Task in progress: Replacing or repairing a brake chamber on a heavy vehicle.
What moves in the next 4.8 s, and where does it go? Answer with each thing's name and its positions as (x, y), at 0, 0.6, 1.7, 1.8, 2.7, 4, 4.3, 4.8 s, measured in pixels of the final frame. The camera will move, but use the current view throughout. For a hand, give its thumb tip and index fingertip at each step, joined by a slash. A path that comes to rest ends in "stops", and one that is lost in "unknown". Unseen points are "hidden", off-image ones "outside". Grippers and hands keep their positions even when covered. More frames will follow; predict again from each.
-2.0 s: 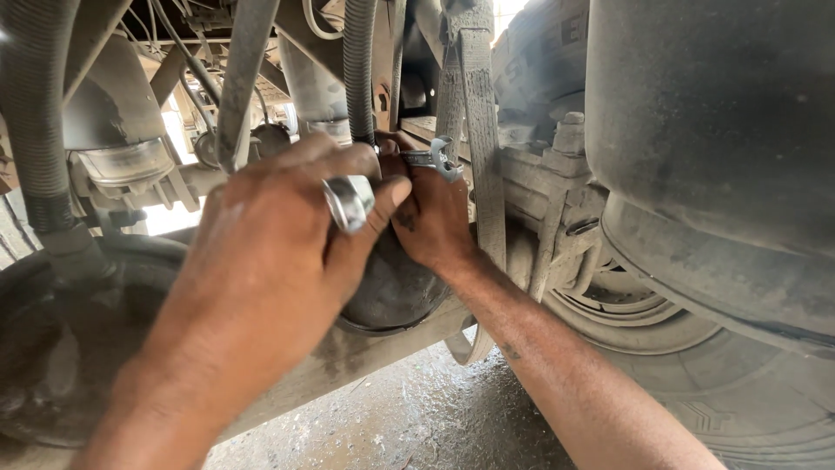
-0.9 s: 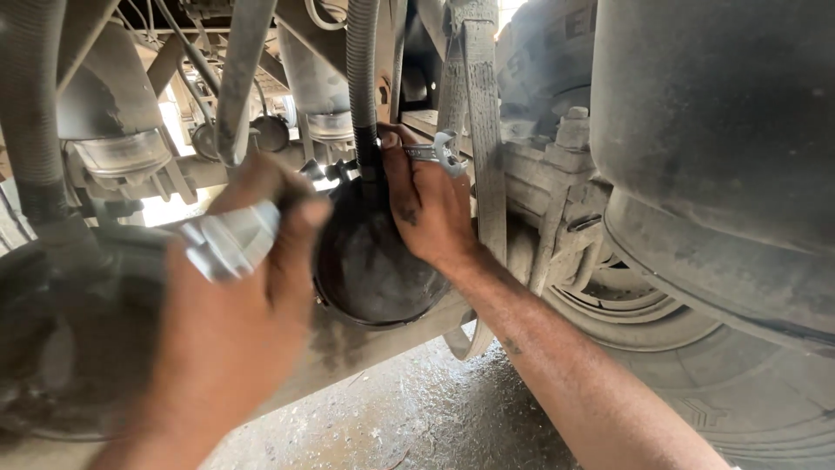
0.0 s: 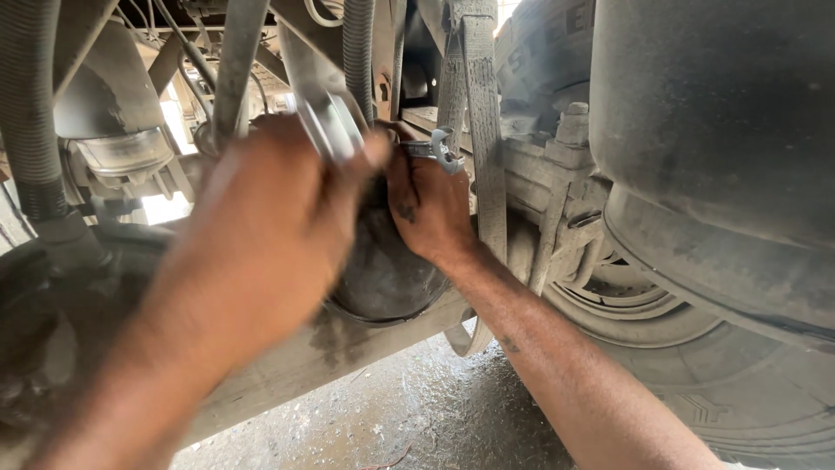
offset ring spanner: (333, 136) (355, 266) (365, 223) (366, 249) (244, 151) (333, 277) (266, 171) (290, 95)
left hand: (349, 162)/(316, 225) (372, 315)/(370, 317) (389, 243)/(373, 181) (391, 317)/(405, 270) (301, 150)/(294, 190) (378, 272)/(358, 286) (323, 159)/(309, 208) (335, 129)/(332, 191)
right hand: (401, 158)/(383, 138) (393, 133)/(377, 136) (385, 142)/(374, 131) (391, 126)/(373, 134) (391, 137)/(378, 133) (396, 124)/(378, 125) (398, 130)/(381, 126) (388, 140)/(376, 130)

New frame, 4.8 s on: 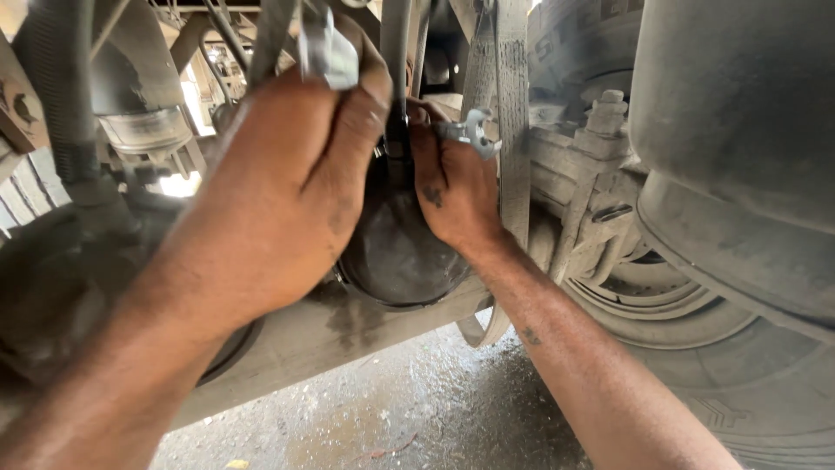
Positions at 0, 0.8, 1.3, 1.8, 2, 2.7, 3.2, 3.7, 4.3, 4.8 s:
offset ring spanner: (333, 68) (277, 137) (396, 159) (398, 243) (388, 240) (367, 243) (351, 81) (388, 235) (355, 261) (367, 72)
left hand: (377, 105)/(369, 170) (338, 123)/(341, 164) (431, 159)/(418, 179) (435, 282)/(416, 291) (416, 297)/(407, 296) (385, 257)/(372, 220) (379, 136)/(357, 189) (438, 294)/(420, 254) (399, 257)/(377, 243) (407, 100)/(384, 168)
right hand: (421, 122)/(407, 111) (425, 115)/(407, 108) (421, 121)/(411, 106) (425, 106)/(403, 109) (424, 109)/(405, 104) (431, 105)/(408, 96) (426, 123)/(410, 105) (423, 109)/(402, 140) (427, 113)/(406, 100) (426, 126)/(412, 111)

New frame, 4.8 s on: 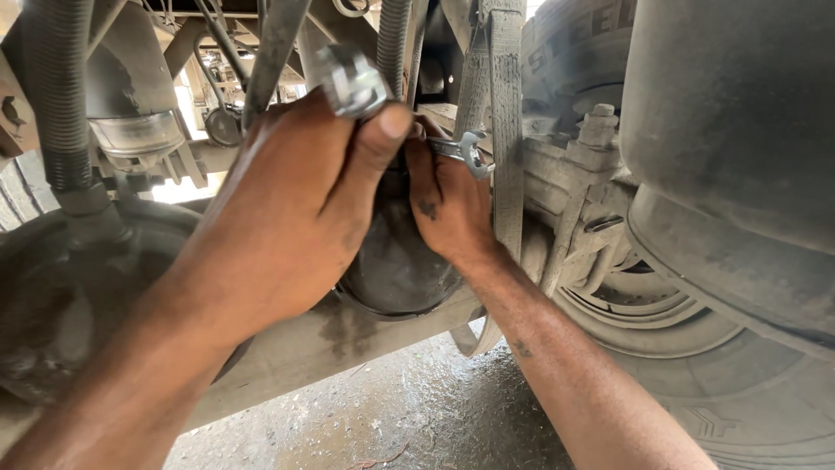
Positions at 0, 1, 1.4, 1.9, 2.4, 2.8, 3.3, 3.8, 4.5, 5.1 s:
offset ring spanner: (359, 91) (345, 253) (266, 209) (367, 123) (387, 256) (368, 262) (284, 127) (415, 247) (293, 231) (375, 83)
left hand: (397, 118)/(377, 182) (406, 311)/(380, 296) (321, 187)/(328, 222) (398, 134)/(386, 178) (400, 303)/(402, 299) (385, 300)/(382, 308) (325, 133)/(339, 166) (406, 258)/(406, 196) (343, 206)/(344, 226) (385, 114)/(379, 158)
right hand: (419, 138)/(405, 123) (419, 122)/(396, 115) (419, 126)/(400, 116) (419, 160)/(418, 171) (416, 123)/(401, 128) (412, 123)/(398, 135) (415, 129)/(399, 121) (406, 143)/(395, 137) (418, 128)/(397, 120) (412, 154)/(407, 152)

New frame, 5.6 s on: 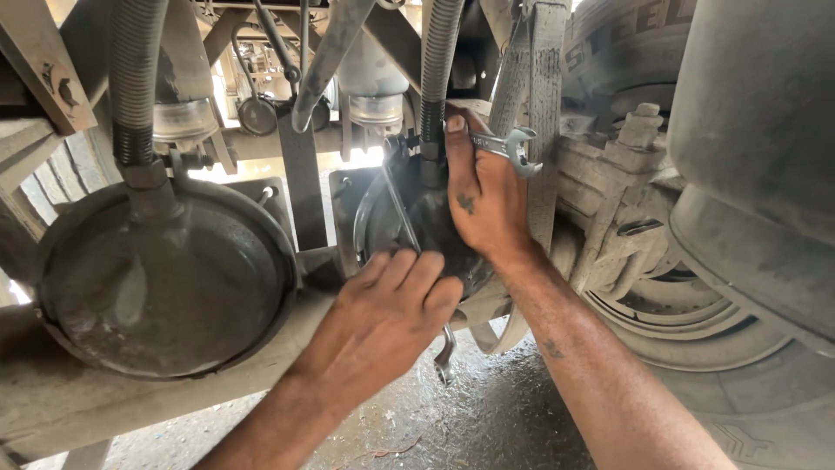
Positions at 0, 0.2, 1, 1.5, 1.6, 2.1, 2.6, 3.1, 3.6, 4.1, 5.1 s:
offset ring spanner: (417, 252) (384, 237) (342, 131) (429, 139) (432, 228) (408, 239) (366, 245) (438, 87) (459, 204) (412, 253) (328, 164)
left hand: (425, 296)/(423, 297) (415, 290)/(405, 292) (389, 132)/(389, 161) (454, 145)/(451, 123) (441, 227)/(440, 162) (416, 294)/(411, 296) (418, 223)/(392, 213) (459, 125)/(441, 164) (458, 209)/(451, 161) (433, 305)/(429, 298) (386, 144)/(371, 176)
right hand: (458, 120)/(438, 124) (460, 115)/(436, 115) (458, 127)/(438, 114) (442, 153)/(453, 143) (454, 120)/(447, 117) (459, 114)/(438, 125) (461, 117)/(438, 108) (456, 151)/(451, 168) (446, 152)/(444, 143) (458, 116)/(437, 119) (454, 121)/(437, 106)

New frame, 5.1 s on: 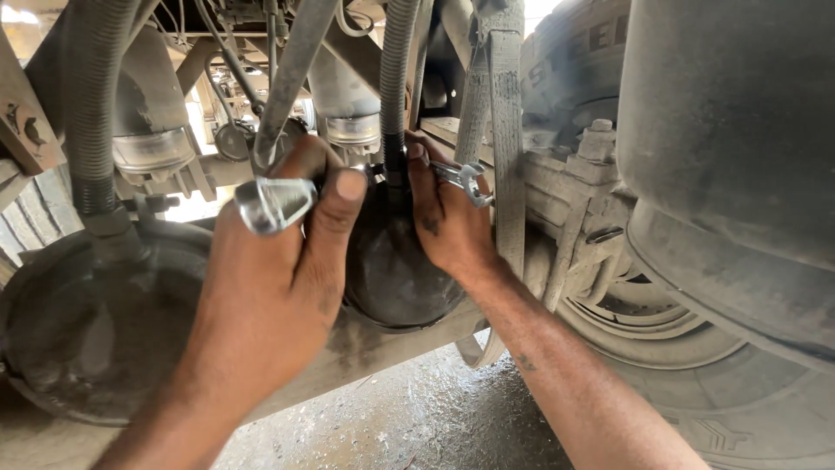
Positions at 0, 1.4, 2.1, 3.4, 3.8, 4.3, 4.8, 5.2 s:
offset ring spanner: (294, 198) (389, 275) (373, 274) (368, 276) (356, 293) (289, 171) (402, 142) (393, 166)
open-ended spanner: (447, 172) (450, 184) (465, 168) (406, 88) (415, 85) (411, 92) (417, 86) (420, 91)
left hand: (347, 179)/(337, 207) (414, 333)/(426, 297) (401, 293)/(385, 277) (407, 298)/(379, 279) (383, 290)/(350, 277) (347, 169)/(336, 178) (395, 178)/(386, 190) (419, 177)/(388, 138)
right hand: (417, 152)/(402, 137) (419, 149)/(409, 145) (426, 152)/(418, 157) (399, 126)/(409, 134) (407, 99)/(399, 103) (410, 131)/(398, 117) (409, 122)/(411, 104) (435, 71)/(423, 64)

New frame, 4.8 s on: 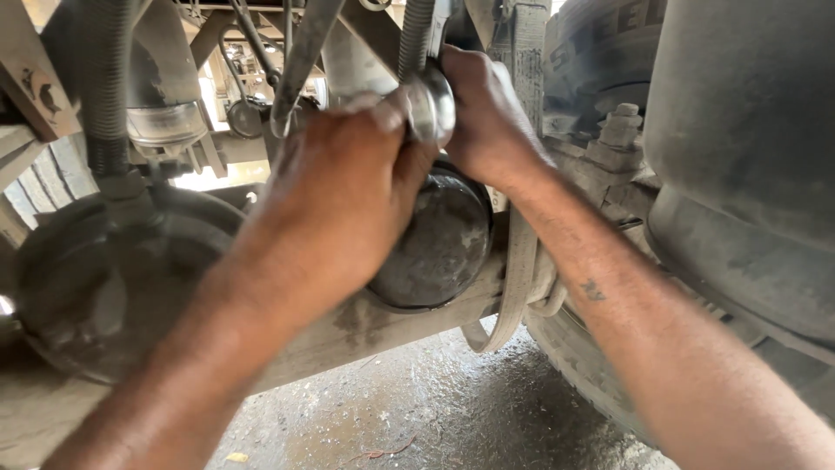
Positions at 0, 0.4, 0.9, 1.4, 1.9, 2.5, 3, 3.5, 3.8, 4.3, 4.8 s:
offset ring spanner: (423, 111) (413, 135) (409, 258) (365, 287) (406, 106) (405, 258) (367, 267) (420, 143) (404, 263) (327, 256) (306, 125)
open-ended spanner: (436, 55) (441, 56) (440, 66) (440, 61) (445, 60) (443, 76) (449, 58) (451, 56) (450, 58) (455, 59) (448, 64)
left hand: (414, 148)/(404, 163) (441, 147)/(408, 106) (435, 315)/(430, 310) (406, 270)/(387, 264) (436, 130)/(425, 163) (418, 305)/(418, 308) (410, 227)/(395, 227) (443, 153)/(435, 147) (418, 319)/(423, 313) (379, 227)/(375, 242) (366, 115)/(369, 158)
right hand: (426, 94)/(428, 74) (458, 34)/(444, 27) (443, 40)/(443, 49) (439, 51)/(438, 52) (440, 73)/(440, 56) (440, 51)/(446, 59) (445, 62)/(445, 59) (441, 68)/(446, 66) (440, 47)/(446, 59) (442, 54)/(445, 69) (447, 79)/(446, 75)

